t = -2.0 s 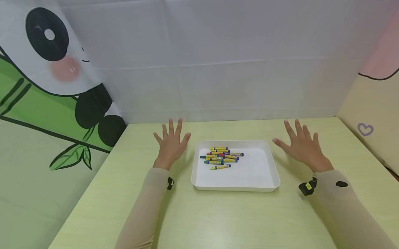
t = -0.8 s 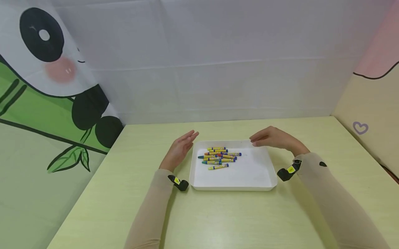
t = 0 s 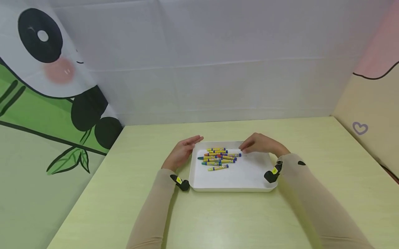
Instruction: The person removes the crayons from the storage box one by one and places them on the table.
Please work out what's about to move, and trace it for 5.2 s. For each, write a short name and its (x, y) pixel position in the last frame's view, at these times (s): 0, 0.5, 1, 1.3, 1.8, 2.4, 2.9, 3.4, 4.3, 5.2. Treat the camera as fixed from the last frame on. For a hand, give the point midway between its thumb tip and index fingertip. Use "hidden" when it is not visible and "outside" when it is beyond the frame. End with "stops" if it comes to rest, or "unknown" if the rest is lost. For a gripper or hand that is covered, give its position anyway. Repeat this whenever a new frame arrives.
dark blue crayon with yellow wrapper: (233, 155) (233, 155) (231, 156) (230, 156) (230, 156) (231, 156) (235, 152) (241, 149) (265, 145) (276, 153)
right hand: (236, 150) (233, 154) (233, 157) (233, 157) (232, 157) (234, 157) (237, 154) (243, 151) (266, 148) (277, 156)

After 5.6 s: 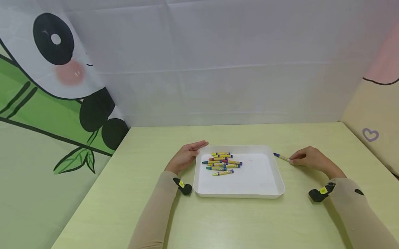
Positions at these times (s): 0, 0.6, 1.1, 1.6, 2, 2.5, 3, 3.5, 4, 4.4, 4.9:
right hand: (282, 161) (282, 160) (284, 156) (277, 149) (269, 147) (257, 148) (244, 152) (238, 158) (234, 162) stops

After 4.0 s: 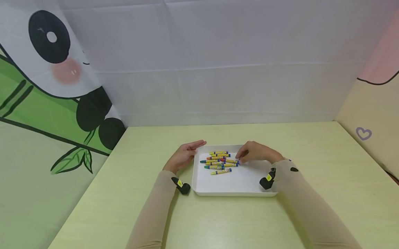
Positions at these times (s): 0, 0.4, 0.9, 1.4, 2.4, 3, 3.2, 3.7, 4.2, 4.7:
red crayon with yellow wrapper: (231, 161) (231, 161) (231, 161) (230, 160) (239, 151) (249, 148) (253, 148) (263, 146) (272, 146) (279, 149)
right hand: (232, 161) (232, 162) (232, 162) (232, 161) (241, 153) (251, 150) (255, 150) (264, 149) (272, 150) (279, 153)

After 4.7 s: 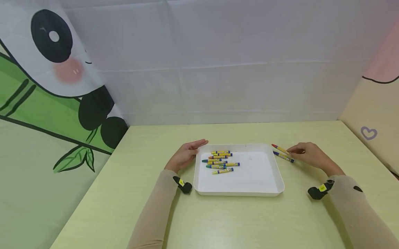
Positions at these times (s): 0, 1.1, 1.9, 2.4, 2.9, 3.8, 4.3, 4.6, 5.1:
red crayon with yellow wrapper: (281, 149) (288, 154) stops
right hand: (282, 153) (289, 158) (287, 155) (277, 149) (265, 147) (241, 155) (233, 160) (231, 163) (231, 165)

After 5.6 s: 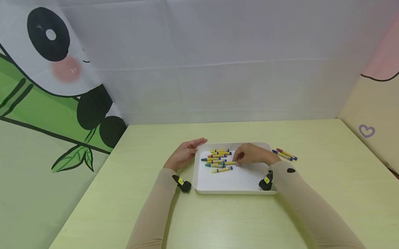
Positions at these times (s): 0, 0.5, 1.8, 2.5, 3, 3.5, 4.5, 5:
light blue crayon with yellow wrapper: (229, 163) (229, 162) (243, 148) (258, 142) (270, 142) (278, 145) (288, 143) (290, 146)
right hand: (230, 163) (230, 162) (245, 149) (260, 144) (272, 146) (279, 148) (290, 147) (292, 149)

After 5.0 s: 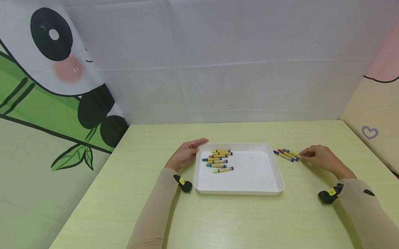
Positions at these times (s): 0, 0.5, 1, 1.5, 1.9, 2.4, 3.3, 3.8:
right hand: (294, 157) (294, 158) (295, 158) (294, 155) (290, 150) (280, 145) (249, 147) (238, 154)

